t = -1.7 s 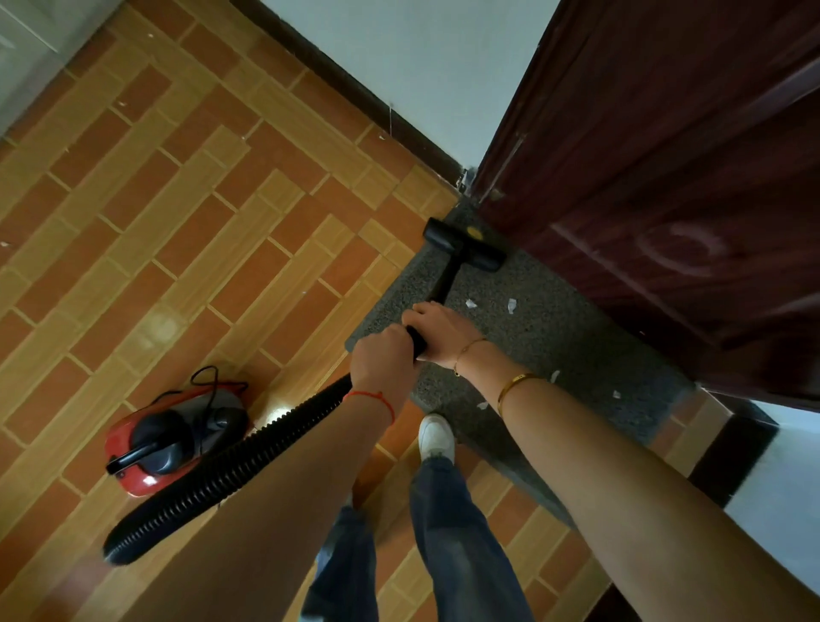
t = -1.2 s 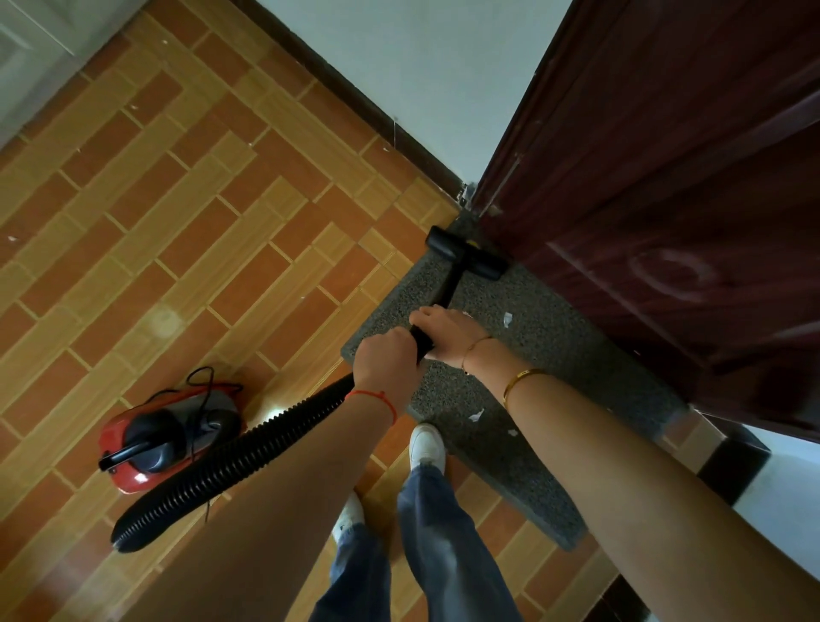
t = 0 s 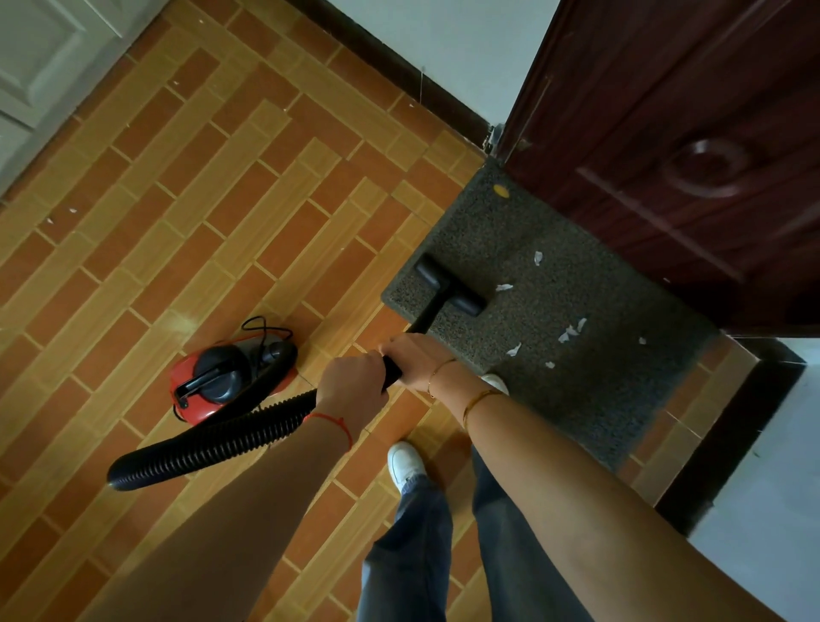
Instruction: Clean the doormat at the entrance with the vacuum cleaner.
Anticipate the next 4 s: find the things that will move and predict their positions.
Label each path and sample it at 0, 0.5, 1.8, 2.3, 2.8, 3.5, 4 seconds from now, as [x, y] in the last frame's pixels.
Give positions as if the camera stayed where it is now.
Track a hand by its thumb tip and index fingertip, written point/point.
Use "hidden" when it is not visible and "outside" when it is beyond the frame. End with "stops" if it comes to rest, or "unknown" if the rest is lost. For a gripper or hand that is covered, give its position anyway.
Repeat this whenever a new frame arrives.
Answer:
black vacuum wand with floor nozzle and hose: [425, 318] [499, 232] [458, 333] [440, 357] [509, 277] [571, 206] [536, 264]
left hand: [378, 377]/[369, 367] [468, 287]/[459, 283] [416, 408]/[406, 409] [394, 429]/[385, 428] [471, 341]/[465, 346] [542, 270]/[538, 272] [501, 330]/[498, 333]
right hand: [393, 363]/[390, 361] [472, 281]/[474, 278] [428, 376]/[425, 375] [414, 398]/[409, 395] [483, 320]/[482, 319] [550, 254]/[544, 254] [510, 311]/[505, 311]

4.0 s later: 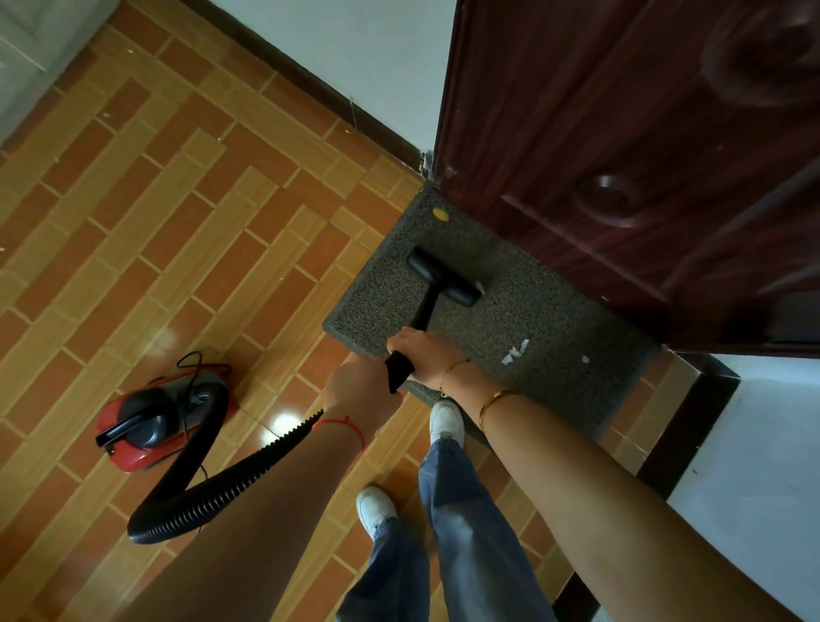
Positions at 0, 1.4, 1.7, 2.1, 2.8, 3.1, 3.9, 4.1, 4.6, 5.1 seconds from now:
black vacuum wand with floor nozzle and hose: [424, 310] [413, 317] [449, 257] [449, 245] [339, 378] [302, 426] [317, 376] [323, 364] [316, 379] [381, 298]
left hand: [384, 383]/[378, 388] [373, 389]/[366, 396] [415, 325]/[411, 328] [418, 315]/[411, 316] [296, 461]/[285, 458] [250, 516]/[239, 511] [258, 457]/[248, 456] [263, 445]/[255, 444] [250, 467]/[243, 461] [348, 375]/[344, 378]
right hand: [404, 357]/[400, 356] [395, 360]/[390, 359] [433, 304]/[427, 303] [435, 292]/[428, 291] [323, 423]/[316, 426] [284, 473]/[277, 472] [289, 422]/[281, 422] [295, 410]/[285, 408] [289, 424]/[276, 421] [369, 339]/[364, 342]

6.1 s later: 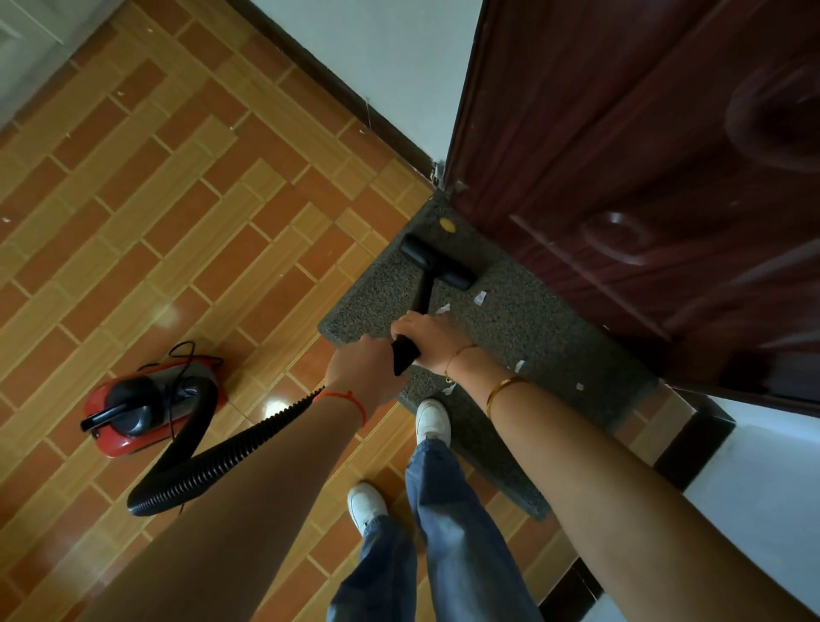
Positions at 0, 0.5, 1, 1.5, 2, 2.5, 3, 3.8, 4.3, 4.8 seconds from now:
black vacuum wand with floor nozzle and hose: [423, 294] [367, 420] [362, 456] [442, 360] [495, 287] [473, 319] [396, 448] [380, 495] [475, 395] [535, 322]
left hand: [389, 368]/[385, 372] [321, 501]/[311, 504] [306, 538]/[298, 542] [400, 432]/[395, 439] [453, 354]/[449, 359] [430, 387]/[424, 393] [343, 524]/[333, 525] [329, 577]/[322, 578] [434, 467]/[428, 471] [500, 389]/[493, 386]
right hand: [408, 343]/[404, 342] [349, 464]/[346, 460] [340, 493]/[337, 492] [425, 400]/[419, 401] [473, 331]/[466, 331] [450, 363]/[444, 362] [366, 492]/[368, 485] [361, 529]/[356, 531] [451, 434]/[448, 433] [511, 364]/[506, 364]

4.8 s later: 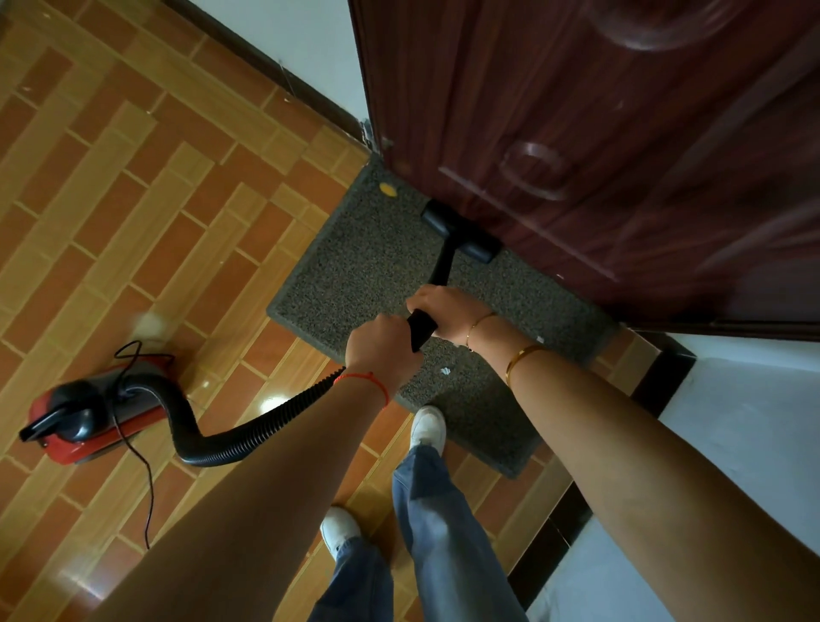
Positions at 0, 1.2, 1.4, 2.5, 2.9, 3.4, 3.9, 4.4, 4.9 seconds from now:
black vacuum wand with floor nozzle and hose: [442, 267] [311, 502] [296, 528] [366, 414] [423, 323] [446, 294] [366, 391] [269, 482] [295, 436]
left hand: [407, 341]/[401, 339] [266, 595]/[254, 595] outside/[238, 621] [335, 496]/[327, 493] [391, 404]/[385, 403] [413, 384]/[405, 380] [331, 500]/[320, 497] [227, 604]/[212, 598] [259, 547]/[248, 548]
right hand: [428, 315]/[422, 317] [299, 542]/[298, 540] [281, 573]/[282, 569] [354, 465]/[354, 462] [404, 375]/[402, 372] [439, 344]/[424, 343] [361, 439]/[350, 436] [272, 526]/[262, 529] [299, 476]/[285, 481]

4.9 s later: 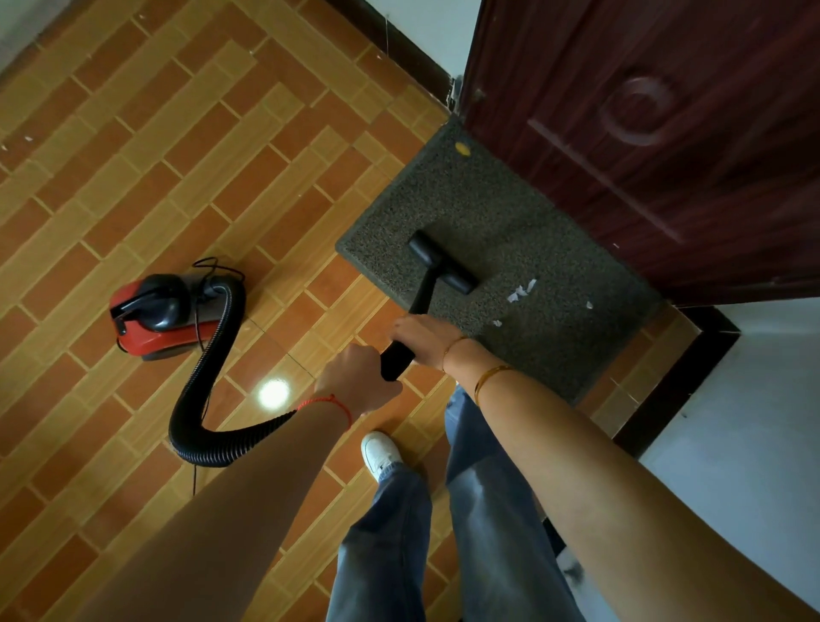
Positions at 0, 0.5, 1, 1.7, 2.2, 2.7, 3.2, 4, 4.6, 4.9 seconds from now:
black vacuum wand with floor nozzle and hose: [422, 296] [505, 173] [525, 135] [372, 235] [311, 291] [363, 221] [454, 108] [460, 145] [420, 316] [423, 344]
left hand: [389, 381]/[376, 382] [475, 243]/[466, 248] [497, 204]/[486, 208] [339, 310]/[322, 313] [265, 372]/[249, 373] [325, 295]/[309, 297] [424, 172]/[416, 176] [440, 211]/[433, 214] [387, 398]/[373, 397] [383, 425]/[368, 424]
right hand: [412, 341]/[398, 345] [488, 231]/[477, 225] [505, 189]/[497, 188] [358, 286]/[353, 287] [297, 341]/[290, 342] [348, 270]/[342, 276] [439, 169]/[437, 165] [454, 211]/[445, 205] [406, 368]/[402, 364] [406, 390]/[401, 387]

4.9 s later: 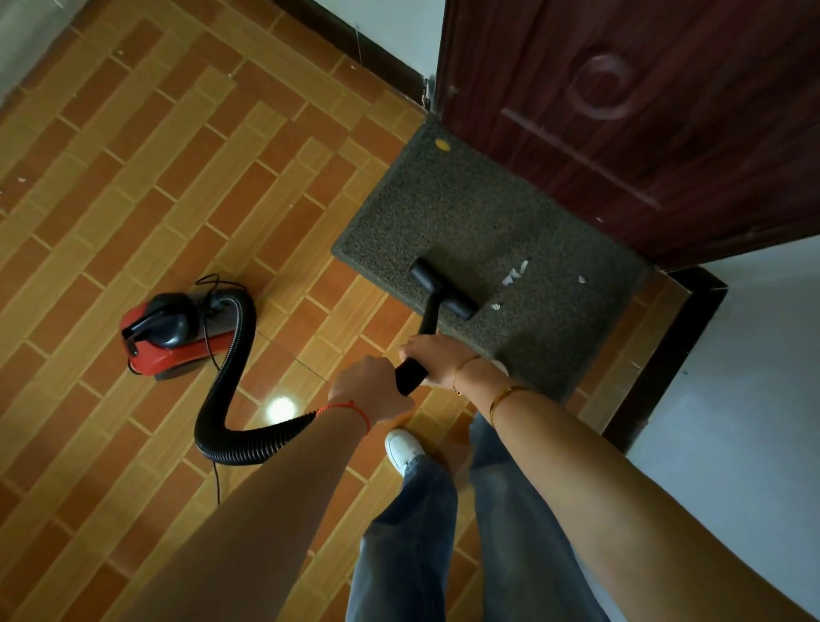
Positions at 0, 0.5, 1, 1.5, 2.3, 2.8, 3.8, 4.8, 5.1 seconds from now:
black vacuum wand with floor nozzle and hose: [429, 318] [495, 269] [570, 191] [579, 197] [487, 337] [469, 360] [588, 204] [527, 294] [486, 352]
left hand: [401, 396]/[387, 397] [475, 341]/[463, 340] [554, 254]/[543, 254] [564, 266]/[555, 266] [466, 419]/[449, 420] [447, 443]/[431, 444] [568, 268]/[558, 269] [512, 371]/[494, 369] [462, 435]/[449, 440]
right hand: [418, 364]/[413, 363] [480, 318]/[477, 317] [554, 242]/[550, 243] [567, 253]/[554, 249] [472, 385]/[459, 381] [457, 406]/[444, 401] [569, 253]/[560, 252] [512, 345]/[500, 341] [470, 402]/[460, 399]

